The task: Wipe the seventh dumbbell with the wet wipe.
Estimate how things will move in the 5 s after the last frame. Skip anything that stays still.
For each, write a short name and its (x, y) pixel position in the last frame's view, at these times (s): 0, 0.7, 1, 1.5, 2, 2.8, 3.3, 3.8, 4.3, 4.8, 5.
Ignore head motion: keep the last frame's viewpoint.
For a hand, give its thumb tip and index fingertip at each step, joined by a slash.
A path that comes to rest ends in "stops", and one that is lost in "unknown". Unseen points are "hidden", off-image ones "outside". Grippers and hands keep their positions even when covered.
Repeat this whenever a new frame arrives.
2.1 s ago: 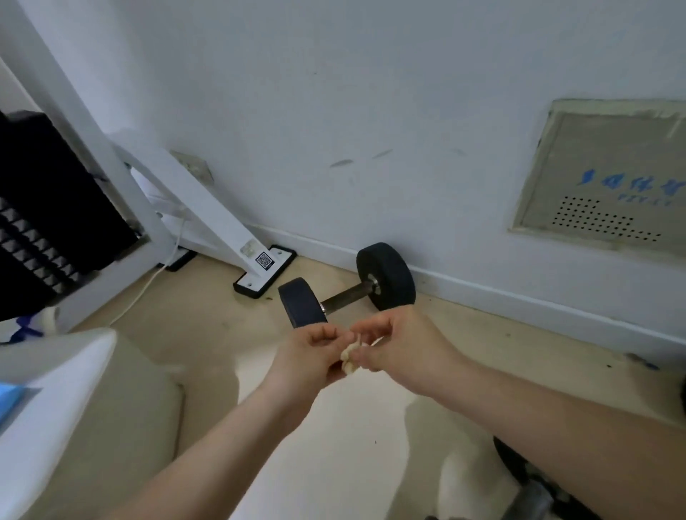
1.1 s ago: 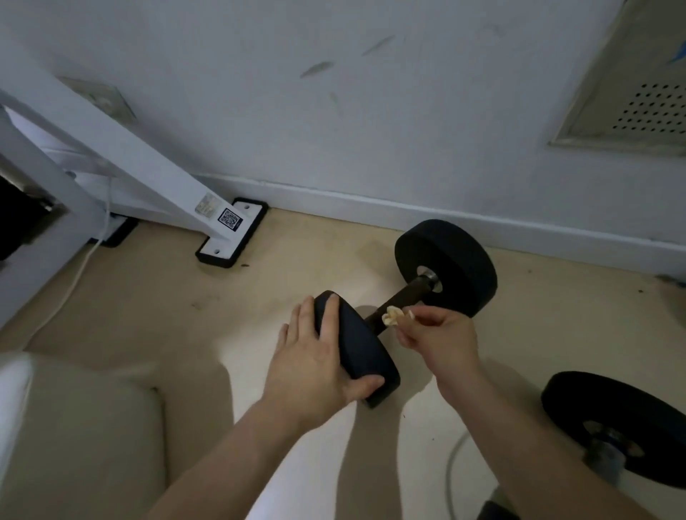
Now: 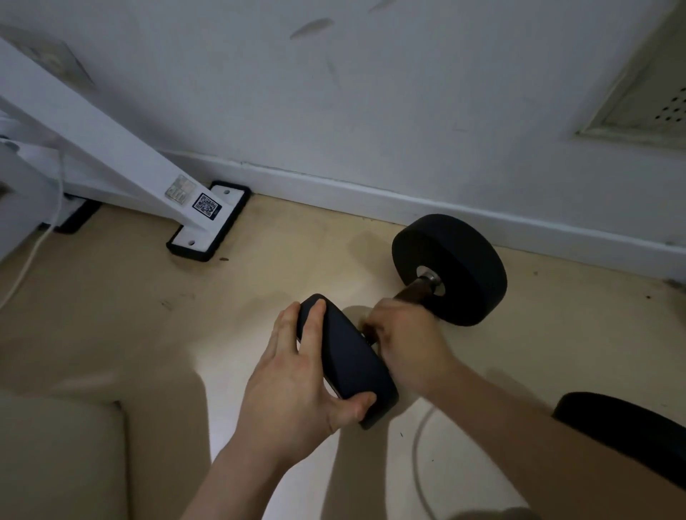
crumpled stained wet wipe: hidden (411, 309) (412, 313) (414, 320) (416, 327) (387, 288) (373, 268) (328, 271) (323, 252) (359, 242) (335, 259)
large black dumbbell: (397, 307) (417, 334) (422, 338) (432, 340) (456, 349) (410, 306) (369, 276) (344, 253) (332, 242) (347, 257) (343, 246)
left hand: (377, 399)/(321, 291) (397, 426)/(346, 349) (396, 463)/(353, 365) (412, 449)/(356, 352) (412, 454)/(373, 376) (368, 350)/(319, 284) (361, 369)/(310, 270) (307, 301)/(281, 254) (297, 304)/(325, 279) (339, 337)/(353, 316) (336, 272)/(327, 261)
right hand: (382, 324)/(370, 328) (417, 316)/(411, 318) (406, 333)/(400, 332) (414, 330)/(405, 320) (424, 339)/(415, 324) (385, 318)/(378, 309) (376, 282)/(372, 281) (340, 276)/(335, 274) (331, 252)/(328, 254) (367, 250)/(361, 247) (345, 264)/(340, 261)

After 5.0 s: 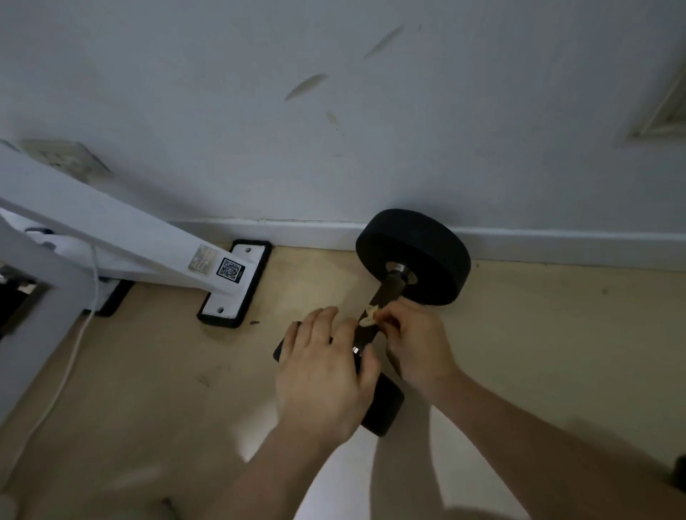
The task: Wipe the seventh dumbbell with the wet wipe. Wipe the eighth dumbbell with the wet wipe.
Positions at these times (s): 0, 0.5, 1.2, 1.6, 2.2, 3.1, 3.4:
crumpled stained wet wipe: (369, 316) (344, 310) (373, 277) (367, 279) (336, 300) (540, 273) outside
large black dumbbell: (376, 312) (352, 298) (349, 295) (344, 299) (339, 298) (349, 313) (349, 313)
left hand: (374, 346)/(361, 327) (306, 309)/(315, 295) (336, 322)/(329, 308) (324, 318)/(316, 286) (305, 311)/(304, 287) (586, 294)/(577, 284) outside
right hand: (381, 321)/(375, 318) (354, 308)/(350, 306) (372, 293)/(367, 292) (366, 291)/(359, 289) (343, 305)/(335, 296) (544, 300)/(544, 300) outside

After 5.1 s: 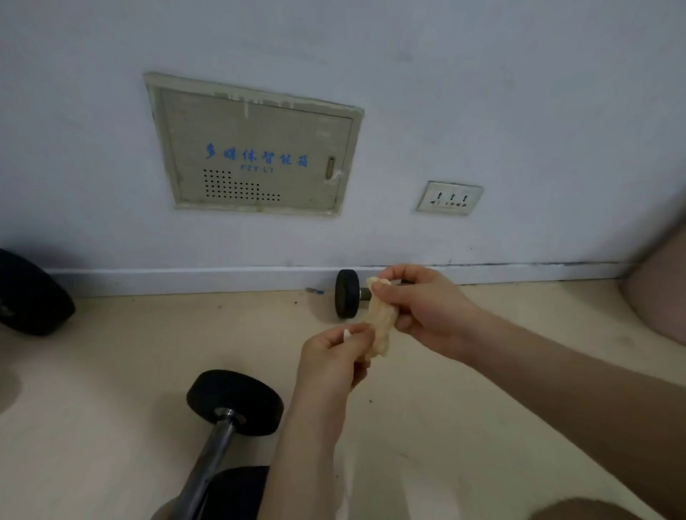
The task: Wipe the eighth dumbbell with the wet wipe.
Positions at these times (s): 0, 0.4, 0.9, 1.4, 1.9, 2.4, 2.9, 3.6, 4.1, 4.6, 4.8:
crumpled stained wet wipe: (379, 318) (395, 305) (435, 301) (428, 301) (426, 285) (435, 332) (423, 359) (423, 381) (417, 389) (388, 368) (392, 404)
small black dumbbell: (377, 295) (377, 295) (377, 295) (379, 303) (388, 318) (422, 371) (422, 377) (411, 373) (402, 377) (393, 391) (380, 394)
left hand: (373, 330)/(377, 323) (376, 277)/(385, 281) (423, 300)/(428, 305) (370, 300)/(368, 297) (385, 338)/(391, 322) (468, 412)/(457, 388) (465, 416)/(449, 389) (469, 409)/(459, 391) (455, 422)/(449, 392) (440, 415)/(426, 416) (415, 433)/(421, 421)
right hand: (371, 286)/(376, 281) (406, 285)/(395, 308) (447, 294)/(433, 291) (424, 302)/(427, 298) (424, 292)/(426, 284) (434, 334)/(428, 331) (421, 355)/(420, 352) (419, 376)/(415, 374) (422, 385)/(417, 388) (394, 367)/(389, 370) (391, 390)/(388, 395)

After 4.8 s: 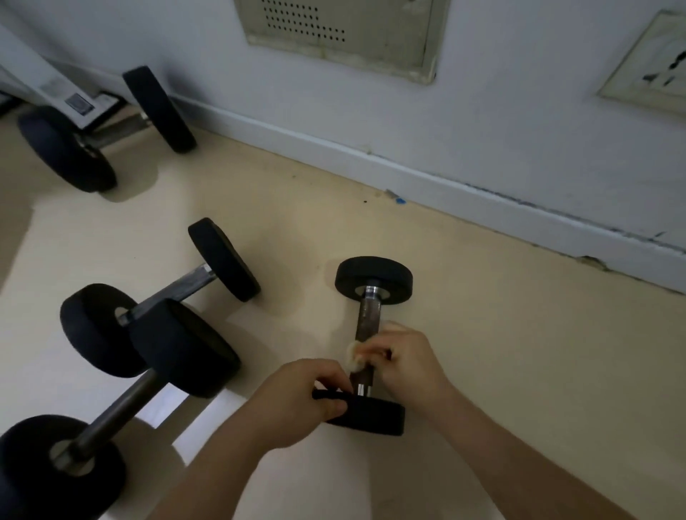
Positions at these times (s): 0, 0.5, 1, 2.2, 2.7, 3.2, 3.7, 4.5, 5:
crumpled stained wet wipe: (355, 357) (328, 337) (327, 311) (321, 382) (289, 344) (297, 398) (266, 356) (282, 374) (310, 401)
small black dumbbell: (366, 341) (327, 339) (316, 338) (311, 361) (296, 376) (280, 379) (268, 389) (277, 392) (286, 383)
left hand: (343, 402)/(352, 397) (332, 407)/(336, 377) (306, 402)/(332, 381) (363, 443)/(356, 401) (351, 451)/(343, 399) (312, 472)/(311, 437) (330, 470)/(316, 416) (337, 480)/(324, 427) (359, 475)/(344, 420)
right hand: (367, 343)/(357, 345) (342, 328)/(331, 326) (336, 317)/(327, 316) (326, 371)/(317, 375) (300, 338)/(290, 343) (301, 385)/(290, 387) (276, 351)/(265, 350) (290, 367)/(281, 366) (314, 393)/(304, 391)

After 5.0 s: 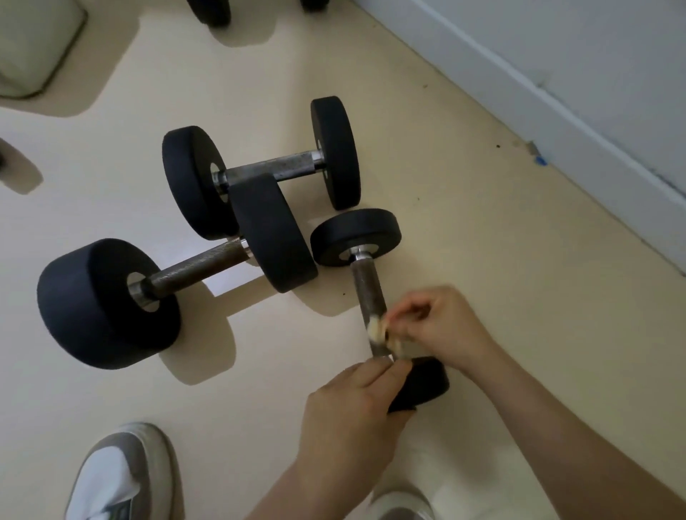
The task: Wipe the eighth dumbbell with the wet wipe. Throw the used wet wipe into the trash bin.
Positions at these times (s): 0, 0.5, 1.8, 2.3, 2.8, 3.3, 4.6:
crumpled stained wet wipe: (381, 332) (386, 273) hidden (355, 379) (307, 388) (343, 397) hidden
small black dumbbell: (373, 306) (408, 287) (373, 369) (346, 396) (328, 426) (334, 416) hidden
left hand: (416, 424)/(418, 367) (453, 324)/(449, 308) (311, 346)/(286, 340) (295, 365)/(266, 343) (278, 361)/(242, 363) (292, 328)/(263, 334) unknown
right hand: (386, 327)/(380, 321) (391, 271)/(385, 270) (357, 342)/(355, 344) (360, 373)/(357, 367) (309, 376)/(303, 377) (352, 387)/(345, 393) unknown

